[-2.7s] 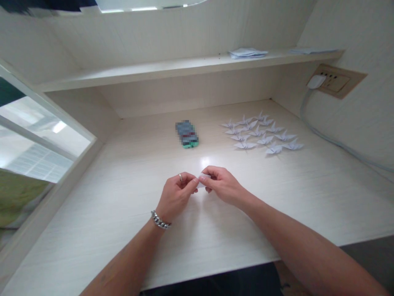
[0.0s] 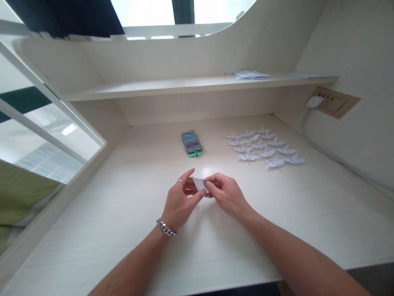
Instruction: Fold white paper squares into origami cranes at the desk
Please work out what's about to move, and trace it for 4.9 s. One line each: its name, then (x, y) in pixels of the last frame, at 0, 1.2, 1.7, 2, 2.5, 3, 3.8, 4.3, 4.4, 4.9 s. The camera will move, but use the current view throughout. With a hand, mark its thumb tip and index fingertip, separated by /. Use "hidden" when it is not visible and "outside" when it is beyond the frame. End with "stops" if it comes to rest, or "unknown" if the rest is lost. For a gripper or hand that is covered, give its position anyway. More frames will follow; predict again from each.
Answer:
partly folded white origami paper: (200, 184) (200, 187) (197, 191) (199, 191) (199, 191) (198, 183) (196, 180) (193, 184) (194, 186) (192, 187)
left hand: (206, 191)/(194, 169) (196, 182)/(197, 178) (193, 185)/(192, 180) (193, 184)/(193, 184) (195, 185)/(195, 187) (196, 185)/(197, 184) (195, 184)/(196, 180) (192, 187)/(196, 175) stops
right hand: (205, 182)/(203, 184) (203, 180)/(201, 185) (196, 183)/(198, 184) (198, 183)/(198, 187) (201, 184)/(196, 186) (197, 188)/(197, 190) (205, 181)/(202, 184) (200, 190)/(195, 188) (199, 191)/(193, 188) (198, 194)/(192, 194)

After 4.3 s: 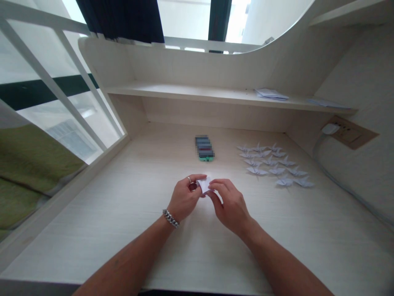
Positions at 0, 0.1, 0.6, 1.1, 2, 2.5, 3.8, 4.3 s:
left hand: (204, 189)/(208, 178) (203, 188)/(207, 180) (204, 189)/(209, 180) (212, 192)/(211, 185) (205, 189)/(208, 183) (208, 189)/(215, 182) (212, 186)/(212, 183) (209, 187)/(211, 179)
right hand: (212, 192)/(207, 190) (211, 193)/(206, 189) (210, 196)/(205, 194) (214, 186)/(213, 185) (208, 194)/(209, 182) (220, 186)/(212, 183) (211, 190)/(210, 182) (214, 186)/(210, 184)

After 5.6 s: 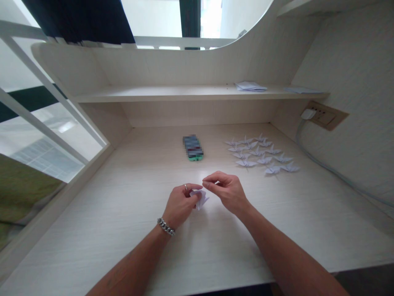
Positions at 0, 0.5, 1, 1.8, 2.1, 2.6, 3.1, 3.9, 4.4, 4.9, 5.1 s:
partly folded white origami paper: (199, 197) (198, 191) (198, 192) (202, 188) (203, 191) (203, 189) (202, 191) (205, 205) stops
left hand: (202, 194)/(204, 191) (202, 192)/(201, 182) (200, 192)/(201, 186) (198, 183)/(200, 183) (201, 187)/(202, 184) (202, 187)/(201, 185) (203, 187)/(201, 186) (208, 200)/(205, 205) stops
right hand: (204, 184)/(202, 184) (203, 189)/(202, 183) (203, 188)/(203, 183) (203, 182)/(204, 185) (201, 185)/(204, 187) (202, 187)/(202, 187) (203, 185)/(198, 186) (206, 185)/(206, 180) (204, 192)/(204, 185) (205, 190)/(203, 182) (204, 195)/(203, 188)

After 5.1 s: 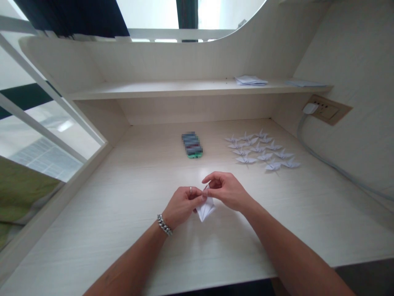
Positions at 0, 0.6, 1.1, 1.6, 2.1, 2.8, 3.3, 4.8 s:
partly folded white origami paper: (205, 206) (205, 205) (202, 189) (204, 186) (205, 183) (202, 192) (200, 182) (203, 186)
left hand: (208, 198)/(206, 204) (208, 197)/(205, 204) (203, 185)/(202, 186) (208, 191)/(201, 181) (208, 196)/(199, 176) (199, 186)/(199, 185) (205, 189)/(200, 190) (198, 186)/(198, 189)
right hand: (204, 193)/(202, 186) (204, 184)/(203, 178) (200, 186)/(201, 186) (201, 182)/(204, 182) (203, 179)/(206, 179) (203, 186)/(201, 185) (203, 182)/(210, 182) (203, 183)/(205, 187)

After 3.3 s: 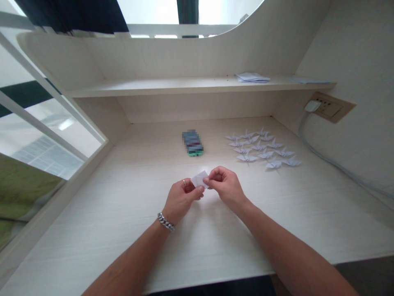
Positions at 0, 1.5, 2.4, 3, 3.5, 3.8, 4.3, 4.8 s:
partly folded white origami paper: (200, 180) (203, 184) (200, 180) (196, 179) (197, 178) (198, 178) (200, 181) (195, 189)
left hand: (205, 187)/(200, 188) (199, 184)/(198, 187) (199, 181)/(198, 176) (198, 181)/(198, 175) (196, 181)/(197, 172) (192, 180)/(195, 171) (199, 184)/(196, 170) (203, 189)/(198, 179)
right hand: (203, 180)/(210, 180) (204, 181)/(205, 185) (203, 182)/(199, 177) (202, 183)/(198, 178) (202, 185)/(198, 178) (207, 177)/(203, 170) (205, 177)/(203, 175) (203, 182)/(199, 180)

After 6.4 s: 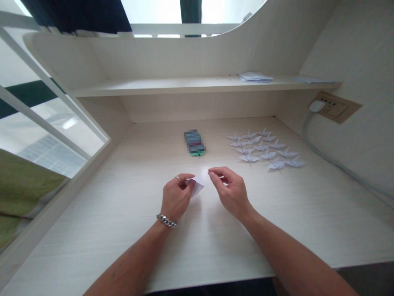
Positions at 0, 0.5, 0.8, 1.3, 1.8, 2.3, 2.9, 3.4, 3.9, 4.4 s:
left hand: (195, 182)/(195, 178) (197, 180)/(196, 177) (200, 185)/(199, 176) (200, 186)/(201, 176) (204, 185)/(203, 178) (207, 187)/(203, 174) (210, 198)/(204, 173) (209, 189)/(203, 176) (200, 180)/(191, 172) (198, 178)/(188, 171)
right hand: (211, 175)/(207, 173) (205, 185)/(201, 178) (204, 181)/(198, 180) (204, 185)/(198, 180) (201, 187)/(199, 183) (204, 180)/(202, 179) (206, 178)/(204, 178) (204, 180)/(202, 180) (197, 187)/(198, 191) (195, 200)/(196, 199)

